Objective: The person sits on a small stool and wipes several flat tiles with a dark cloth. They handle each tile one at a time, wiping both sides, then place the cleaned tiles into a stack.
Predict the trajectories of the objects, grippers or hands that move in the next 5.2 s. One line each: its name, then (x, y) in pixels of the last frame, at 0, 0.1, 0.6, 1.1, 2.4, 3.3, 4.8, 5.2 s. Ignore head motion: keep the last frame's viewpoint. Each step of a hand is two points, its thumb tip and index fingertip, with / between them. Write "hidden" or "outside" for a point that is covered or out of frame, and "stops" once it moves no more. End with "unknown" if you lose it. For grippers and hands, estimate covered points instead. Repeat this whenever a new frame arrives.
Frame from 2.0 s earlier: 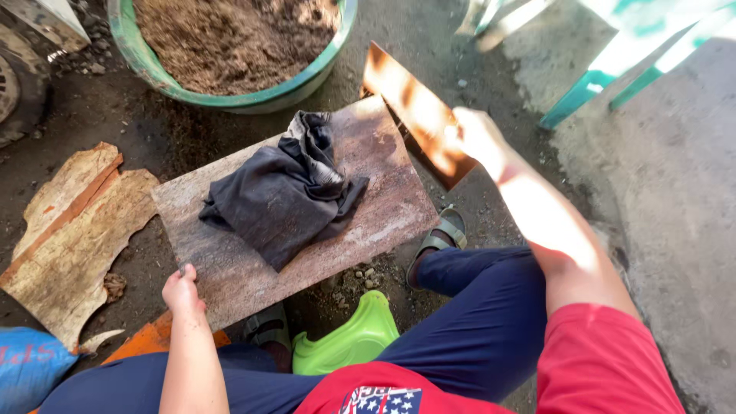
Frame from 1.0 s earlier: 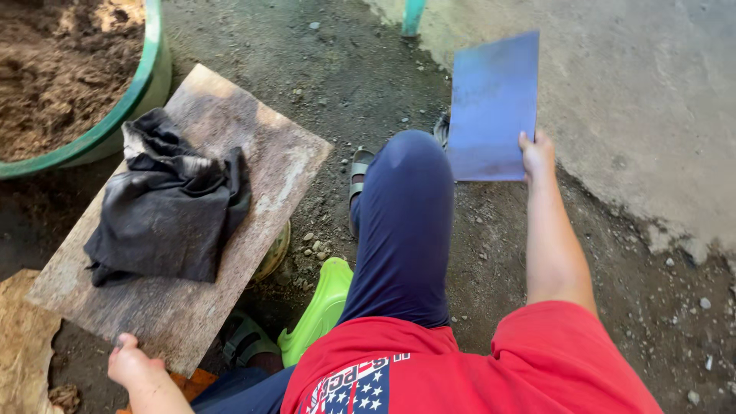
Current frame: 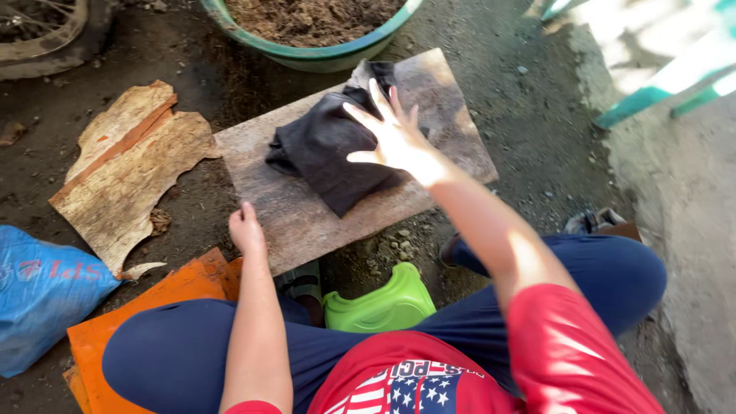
large tile with orange face and weathered brown back: (357, 159) (358, 161) (354, 168) (351, 169) (352, 157) (348, 158) (357, 139) (363, 141)
dark cloth: (339, 144) (339, 145) (416, 110) (410, 72) (321, 184) (329, 187) (364, 100) (285, 122)
left hand: (245, 197)/(250, 207) (249, 201)/(251, 210) (249, 212)/(251, 226) (249, 208)/(252, 221) (244, 203)/(247, 215) (237, 197)/(236, 209) (240, 216)/(259, 204) (240, 229)/(267, 215)
right hand: (350, 162)/(347, 105) (312, 176)/(320, 127) (415, 104)/(410, 96) (394, 66)/(397, 65) (315, 201)/(292, 189) (312, 202)/(286, 187) (349, 111)/(346, 77) (265, 141)/(227, 119)

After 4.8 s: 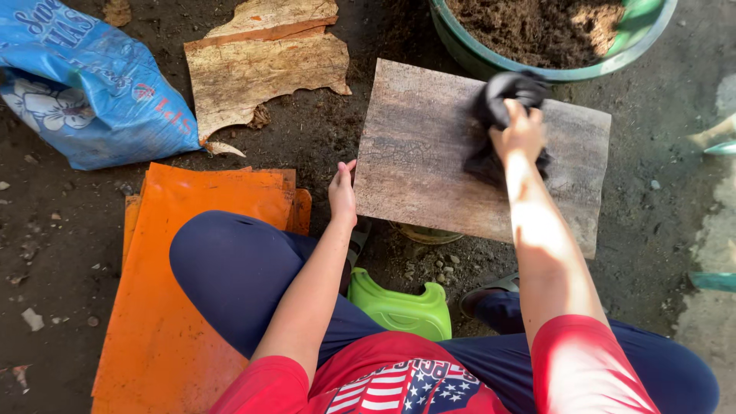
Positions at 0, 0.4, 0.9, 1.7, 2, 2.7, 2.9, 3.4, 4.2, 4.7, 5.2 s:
large tile with orange face and weathered brown back: (483, 159) (487, 163) (485, 155) (477, 163) (477, 163) (477, 159) (484, 156) (484, 156) (487, 162) (480, 171) (476, 173)
dark cloth: (506, 127) (429, 105) (460, 207) (397, 186) (497, 188) (547, 140) (485, 150) (485, 150) (473, 93) (550, 146) (473, 170)
left hand: (339, 160)/(356, 159) (330, 170)/(355, 171) (319, 172)/(339, 164) (347, 168)/(354, 166) (347, 163)/(350, 166) (368, 146)/(369, 148) (351, 143)/(346, 132) (331, 169)/(323, 176) (371, 213)/(363, 208) (355, 220)/(344, 212) (347, 204)/(338, 192)
right hand: (487, 128)/(506, 97) (402, 111)/(386, 73) (462, 232)/(431, 226) (368, 203)/(358, 186) (491, 213)/(491, 205) (576, 167)/(611, 140) (545, 178)/(556, 149) (494, 142)/(549, 98) (441, 76)/(433, 57) (538, 118)/(546, 111) (446, 161)/(441, 150)

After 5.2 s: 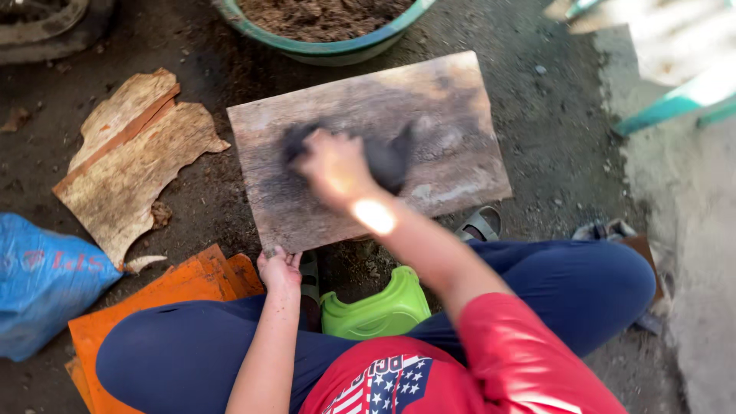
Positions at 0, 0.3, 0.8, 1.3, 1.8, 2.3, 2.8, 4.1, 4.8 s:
large tile with orange face and weathered brown back: (370, 153) (366, 151) (364, 152) (367, 150) (369, 45) (354, 75) (359, 64) (350, 109) (346, 102)
dark cloth: (351, 159) (375, 168) (516, 152) (494, 181) (522, 96) (506, 123) (502, 135) (311, 56) (559, 5)
left hand: (280, 243)/(268, 237) (277, 248)/(255, 246) (231, 216)/(207, 220) (237, 173)/(236, 171) (175, 139)/(167, 129) (148, 133)/(74, 112) (144, 15)/(141, 13) (144, 89)/(155, 90) (137, 77)/(154, 93)
right hand: (320, 166)/(310, 158) (356, 181)/(356, 174) (516, 122)/(520, 105) (476, 145)/(478, 137) (517, 74)/(534, 38) (496, 84)/(507, 68) (488, 112)/(503, 89) (242, 72)/(226, 50) (583, 2)/outside

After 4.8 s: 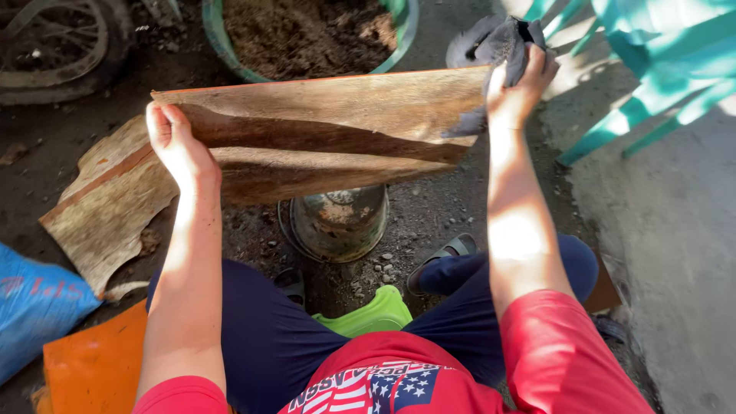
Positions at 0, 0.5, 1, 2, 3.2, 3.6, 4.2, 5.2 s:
large tile with orange face and weathered brown back: (333, 132) (330, 133) (325, 138) (355, 52) hidden hidden (296, 71) (308, 145)
dark cloth: (492, 60) (502, 70) (454, 160) outside (417, 83) (394, 189) (502, 90) (425, 189)
left hand: (163, 104)/(175, 117) (147, 122)/(158, 124) (139, 131)/(151, 131) (254, 156)/(224, 168) unknown
right hand: (509, 58)/(527, 43) (532, 46)/(533, 35) (479, 129)/(487, 111) outside (455, 42)/(447, 23) (423, 169)/(406, 163) (549, 54)/(542, 40) (447, 140)/(432, 140)

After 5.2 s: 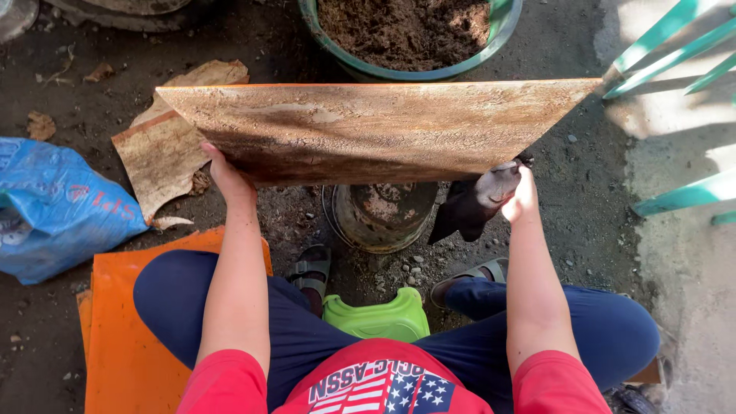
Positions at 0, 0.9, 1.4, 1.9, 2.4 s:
large tile with orange face and weathered brown back: (374, 129) (407, 141) (394, 166) (384, 168) (398, 165)
dark cloth: (481, 201) (538, 147) (584, 203) (430, 145) (372, 123)
left hand: (199, 138)/(213, 130) (233, 137)/(253, 135) (292, 187)/(299, 181) (289, 173)/(288, 172) (215, 100)/(236, 113)
right hand: (521, 156)/(503, 153) (591, 130)/(566, 122) (632, 161)/(630, 146) (461, 105)/(477, 100) (378, 116)/(378, 77)

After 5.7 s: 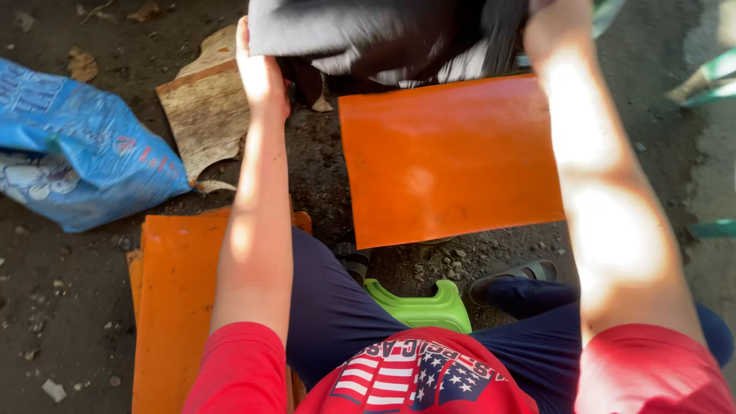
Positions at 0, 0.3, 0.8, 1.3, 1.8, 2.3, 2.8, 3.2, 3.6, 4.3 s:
dark cloth: (385, 37) (484, 115) (500, 160) (409, 165) (671, 231) (449, 162) (614, 185) (700, 142) (590, 124) (632, 148)
left hand: (266, 21)/(264, 2) (450, 98)/(471, 94) (329, 172)/(314, 164) (343, 185)/(347, 179) (337, 182)/(340, 175) (332, 180)/(329, 177) (331, 176)/(329, 179) (339, 171)/(341, 171) (335, 172)/(339, 171) (342, 172)/(347, 174)
right hand: (526, 19)/outside (489, 146)/(492, 124) (519, 161)/(537, 121) (383, 197)/(383, 166) (672, 191)/(695, 191) (368, 179)/(360, 161) (631, 145)/(637, 145) outside (655, 104)/(649, 78) (702, 165)/(672, 150)

